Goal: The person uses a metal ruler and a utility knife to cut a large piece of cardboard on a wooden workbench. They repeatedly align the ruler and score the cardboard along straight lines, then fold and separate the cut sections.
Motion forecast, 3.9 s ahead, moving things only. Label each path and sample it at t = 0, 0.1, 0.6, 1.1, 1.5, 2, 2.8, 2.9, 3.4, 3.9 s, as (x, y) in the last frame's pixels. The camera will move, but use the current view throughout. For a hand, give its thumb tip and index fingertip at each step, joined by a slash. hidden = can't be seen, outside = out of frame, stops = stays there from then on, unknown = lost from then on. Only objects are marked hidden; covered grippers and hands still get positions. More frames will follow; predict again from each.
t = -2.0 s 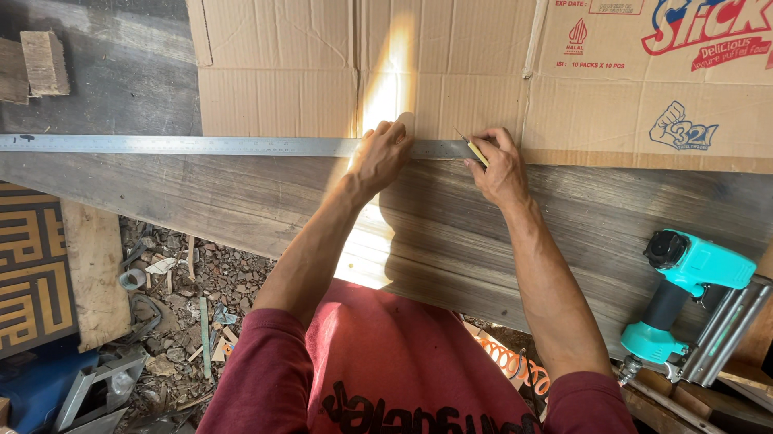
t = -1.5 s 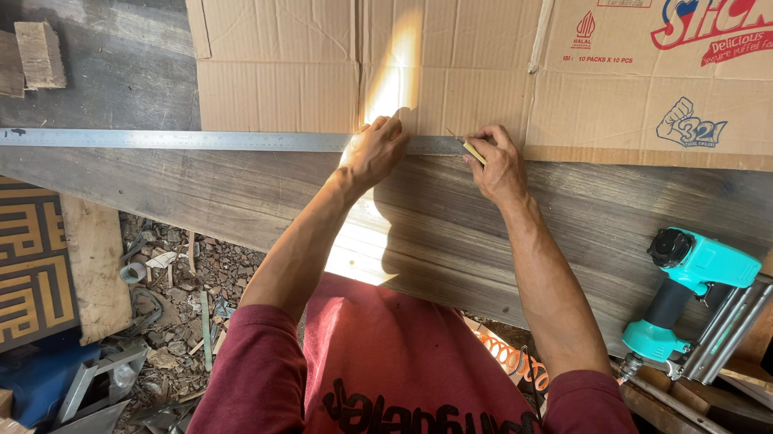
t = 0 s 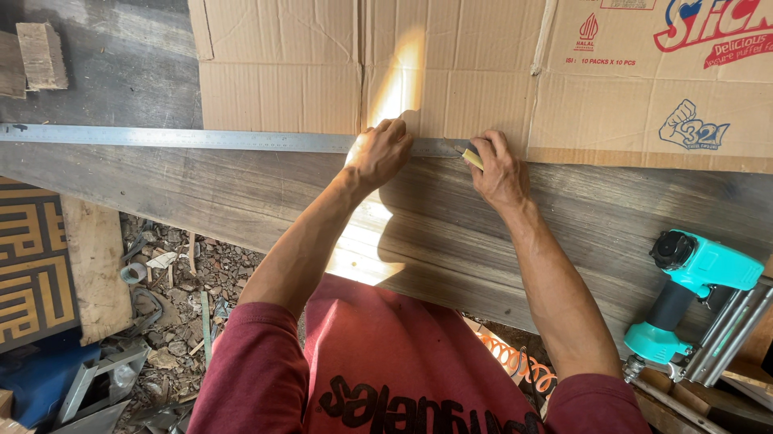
long steel ruler: (232, 140) (231, 140) (231, 138) (236, 140) (248, 141) (249, 141) (252, 142) (252, 142) stops
yellow utility knife: (475, 158) (474, 158) (477, 156) (487, 154) (529, 161) (492, 169) (492, 159) (490, 160) (490, 173) (488, 178)
left hand: (407, 150)/(404, 144) (408, 150)/(407, 148) (402, 153)/(411, 149) (468, 191)/(469, 163) (486, 219)/(488, 160) (472, 215)/(478, 152) (469, 200)/(483, 154) (471, 201)/(484, 153) (460, 190)/(483, 152) (465, 202)/(478, 149)
right hand: (467, 161)/(472, 143) (467, 160)/(472, 143) (467, 159)/(472, 144) (473, 155)/(477, 149) (518, 163)/(516, 149) (487, 179)/(491, 182) (484, 179)/(486, 179) (485, 178)/(487, 178) (487, 188)/(488, 189) (487, 193)/(488, 192)

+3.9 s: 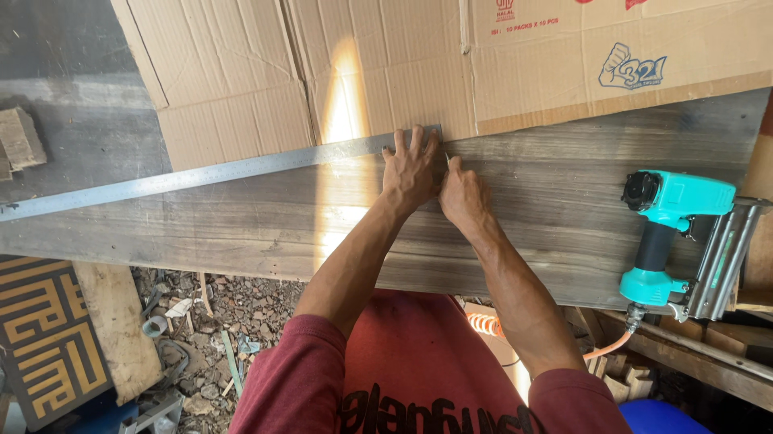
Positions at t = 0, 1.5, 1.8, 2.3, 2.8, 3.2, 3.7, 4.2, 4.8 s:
long steel ruler: (220, 172) (206, 176) (206, 176) (206, 176) (206, 176) (206, 176) (173, 184) (187, 182) (316, 160)
yellow utility knife: (448, 160) (557, 135) (679, 168) outside (677, 109) (516, 115) (431, 133) (443, 124) (520, 110)
large flattened cardboard box: (425, 58) (434, 1) outside outside (486, 10) stops
left hand: (433, 188)/(433, 135) (546, 83)/(520, 62) (747, 46)/outside outside (611, 103)/(594, 55) (412, 148)/(390, 110) (365, 166)/(352, 148) (361, 166)/(353, 147) (429, 144)/(427, 129)
right hand: (450, 175)/(452, 174) (545, 113)/(557, 90) (670, 151)/(714, 137) outside (684, 80)/(689, 65) (491, 125)/(499, 111) (422, 153)/(427, 129) (440, 150)/(443, 124) (507, 131)/(511, 99)

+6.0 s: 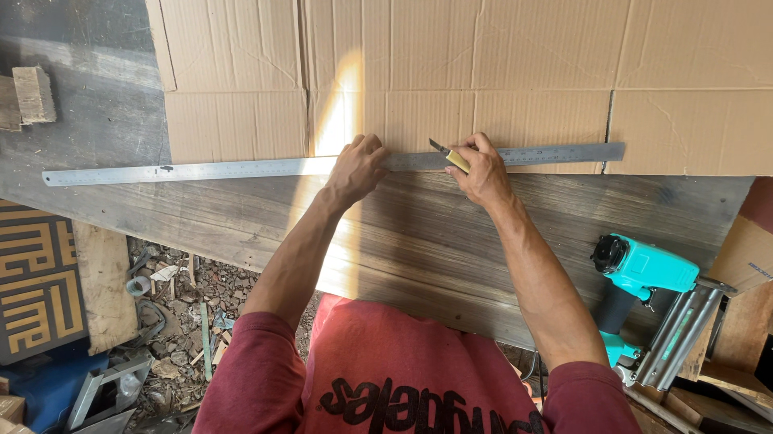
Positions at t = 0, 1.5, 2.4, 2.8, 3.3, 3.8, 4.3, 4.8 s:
long steel ruler: (332, 165) (324, 167) (305, 166) (314, 165) (315, 165) (312, 164) (315, 164) (322, 161)
yellow utility knife: (459, 160) (471, 168) (462, 167) (476, 163) (461, 165) (470, 157) (469, 157) (481, 146)
left hand: (386, 175)/(386, 159) (367, 172)/(370, 162) (359, 166)/(358, 163) (371, 167)/(372, 164) (383, 168)/(386, 162) (385, 169)/(386, 160) (393, 169)/(397, 155) (399, 174)/(398, 147)
right hand: (450, 169)/(450, 148) (461, 175)/(462, 156) (450, 174)/(454, 156) (465, 174)/(468, 154) (453, 172)/(454, 156) (458, 171)/(465, 153) (466, 164)/(472, 162) (472, 155)/(484, 153)

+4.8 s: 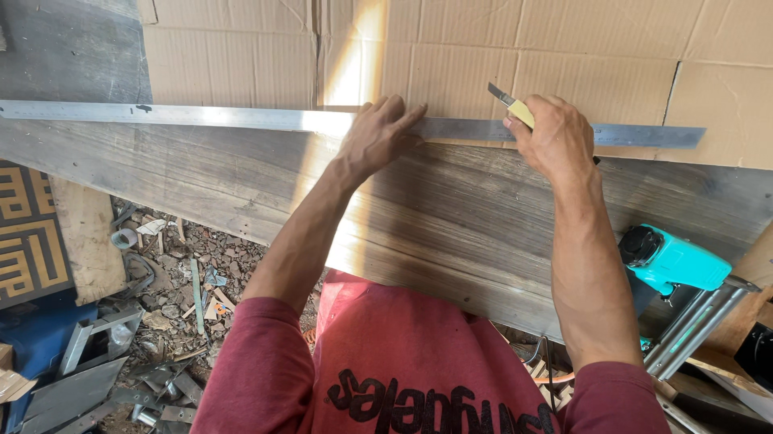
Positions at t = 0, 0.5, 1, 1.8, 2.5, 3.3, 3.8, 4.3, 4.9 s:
yellow utility knife: (523, 115) (511, 140) (509, 146) (503, 150) (501, 152) (511, 147) (511, 144) (510, 146) (503, 151)
left hand: (421, 140)/(424, 108) (420, 141)/(422, 122) (422, 142)/(421, 124) (417, 139)/(416, 127) (421, 135)/(422, 126) (417, 137)/(422, 123) (417, 135)/(421, 118) (417, 137)/(417, 120) (416, 134)/(414, 124)
right hand: (512, 124)/(525, 123) (493, 141)/(502, 123) (493, 148)/(498, 125) (493, 147)/(491, 130) (493, 146)/(489, 131) (495, 145)/(501, 131) (495, 147)/(498, 131) (494, 143)/(498, 132) (493, 143)/(497, 138)

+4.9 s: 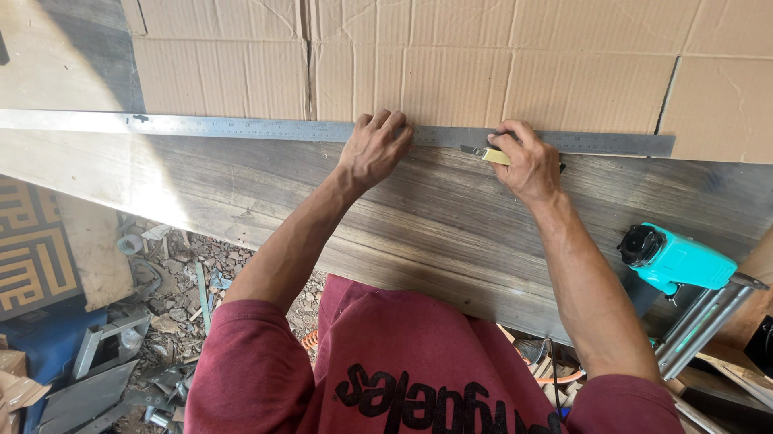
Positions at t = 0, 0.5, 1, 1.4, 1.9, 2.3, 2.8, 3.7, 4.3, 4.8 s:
long steel ruler: (329, 131) (333, 131) (341, 130) (344, 133) (350, 134) (362, 135) (391, 139) (409, 138) stops
yellow utility knife: (498, 157) (496, 156) (500, 151) (510, 142) (577, 162) (608, 149) (664, 158) (669, 161) (729, 141) (689, 169)
left hand: (410, 141)/(407, 133) (394, 134)/(399, 134) (414, 148)/(420, 145) (461, 154)/(472, 144) (489, 154)/(499, 146) (569, 160)/(594, 146) (593, 153)/(598, 151) (624, 155)/(627, 153) (624, 168)/(637, 160) (624, 179)/(651, 152)
right hand: (488, 148)/(492, 143) (488, 147)/(492, 143) (485, 150)/(493, 142) (499, 136)/(500, 138) (566, 157)/(574, 145) (603, 151)/(595, 150) (662, 158)/(656, 148) (661, 155)/(660, 150) (721, 161)/(740, 136) (687, 191)/(687, 161)

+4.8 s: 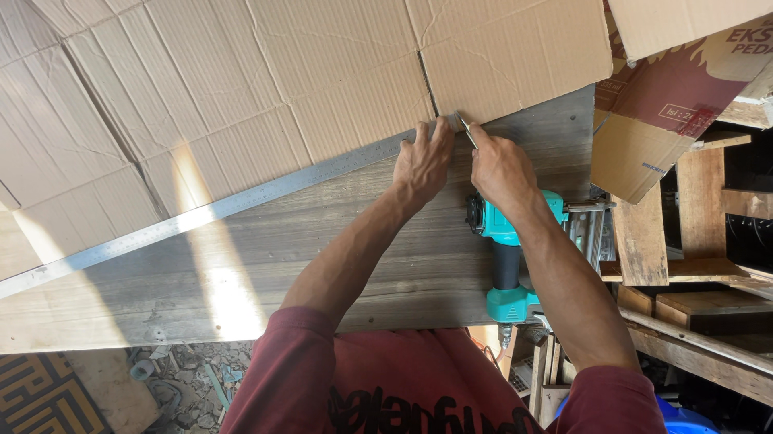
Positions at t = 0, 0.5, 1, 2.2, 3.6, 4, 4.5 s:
long steel ruler: (226, 206) (226, 207) (225, 206) (224, 208) (187, 226) (180, 225) (142, 218)
yellow utility knife: (471, 135) (465, 130) (463, 129) (473, 148) (451, 123) (438, 121) (367, 125)
left hand: (437, 162)/(447, 132) (442, 161)/(446, 129) (445, 167)/(445, 130) (445, 168)/(445, 130) (337, 188)/(317, 168) (294, 195)/(267, 184) (243, 185)/(220, 176)
right hand: (477, 154)/(469, 129) (473, 158)/(468, 131) (472, 157)/(467, 130) (485, 170)/(476, 151) (436, 153)/(450, 117) (423, 149)/(438, 112) (345, 136)/(392, 102)

